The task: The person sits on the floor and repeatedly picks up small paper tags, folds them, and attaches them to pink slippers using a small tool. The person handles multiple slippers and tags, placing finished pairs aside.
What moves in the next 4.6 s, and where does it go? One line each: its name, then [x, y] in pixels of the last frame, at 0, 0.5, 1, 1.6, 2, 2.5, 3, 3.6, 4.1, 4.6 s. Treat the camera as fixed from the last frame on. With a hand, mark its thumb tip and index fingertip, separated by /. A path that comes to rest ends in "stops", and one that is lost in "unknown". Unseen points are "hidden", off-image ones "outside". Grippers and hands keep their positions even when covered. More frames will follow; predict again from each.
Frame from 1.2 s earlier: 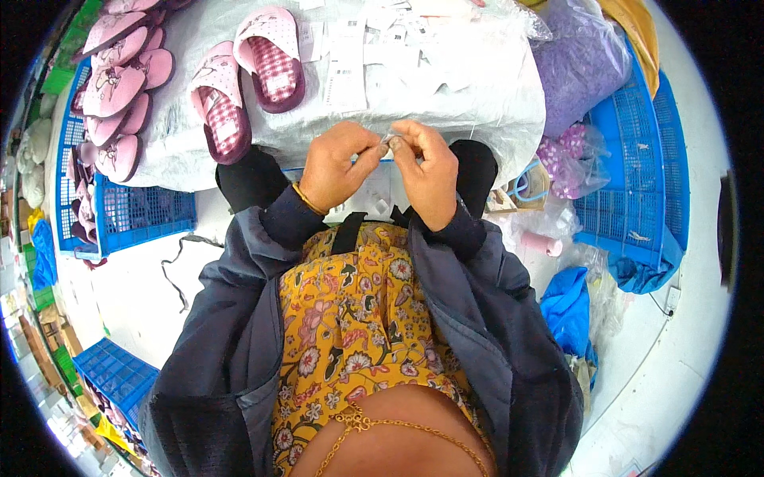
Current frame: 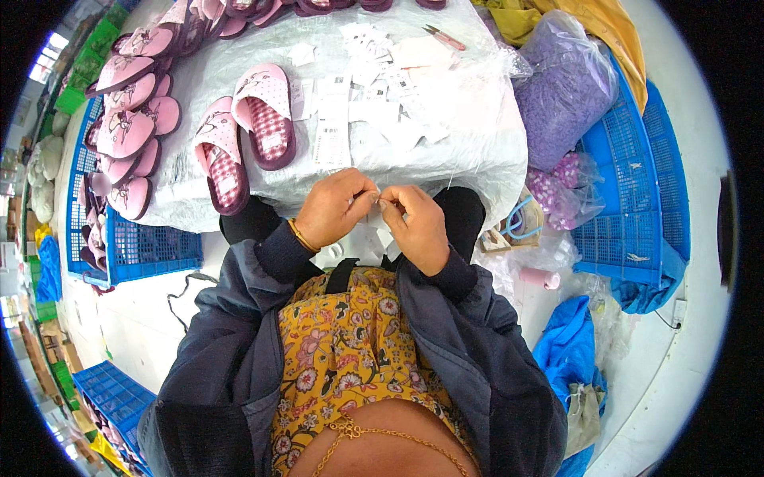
white paper tag with QR code: [386, 235] [377, 214] [372, 209] [382, 201] [390, 224] [366, 225] [386, 237] [394, 242] [395, 233] [396, 228]
long white printed paper tag: [333, 123] [342, 112] [351, 102] [368, 123] [385, 180] [370, 193] [376, 185] [385, 224] [396, 220] [400, 221]
thin tag string: [378, 197] [390, 192] [389, 193] [412, 181] [394, 172] [382, 185] [381, 191] [379, 202] [388, 200] [389, 199]
left hand: [369, 194]/[367, 189] [354, 122]/[364, 106] [357, 113]/[363, 108] [345, 127]/[352, 120] [355, 175]/[360, 160] [364, 184]/[364, 178] [367, 191]/[368, 183] [368, 191]/[365, 193] [371, 108]/[378, 90] [367, 83]/[358, 76]
right hand: [384, 208]/[387, 199] [394, 201]/[398, 197] [395, 199]/[396, 187] [417, 177]/[413, 174] [394, 173]/[394, 167] [385, 184]/[390, 171] [384, 191]/[391, 173] [382, 208]/[392, 193] [390, 200]/[391, 187] [393, 199]/[394, 190]

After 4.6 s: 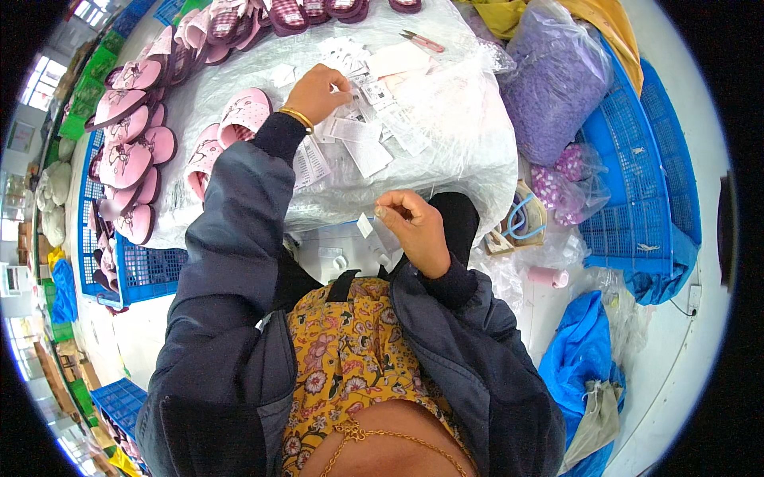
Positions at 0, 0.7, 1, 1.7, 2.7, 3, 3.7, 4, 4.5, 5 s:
white paper tag with QR code: [384, 241] [388, 230] [380, 238] [361, 245] [285, 214] stops
long white printed paper tag: [387, 234] [381, 213] [375, 221] [347, 237] [298, 203] stops
small white paper label: [338, 88] [367, 164] [373, 172] [334, 214] [268, 226] stops
thin tag string: [376, 212] [366, 178] [366, 178] [341, 204] [261, 149] [265, 149] [263, 147] stops
left hand: [349, 97]/[341, 90] [349, 162]/[355, 151] [354, 176]/[361, 166] [333, 201]/[331, 194] [243, 143]/[246, 139] [239, 145]/[249, 138] [245, 143]/[250, 131] [248, 136]/[249, 130] [243, 139]/[246, 134] [240, 135]/[244, 132]
right hand: [380, 212]/[380, 202] [366, 179]/[382, 151] [367, 184]/[375, 170] [343, 209]/[346, 205] [259, 151]/[263, 144] stops

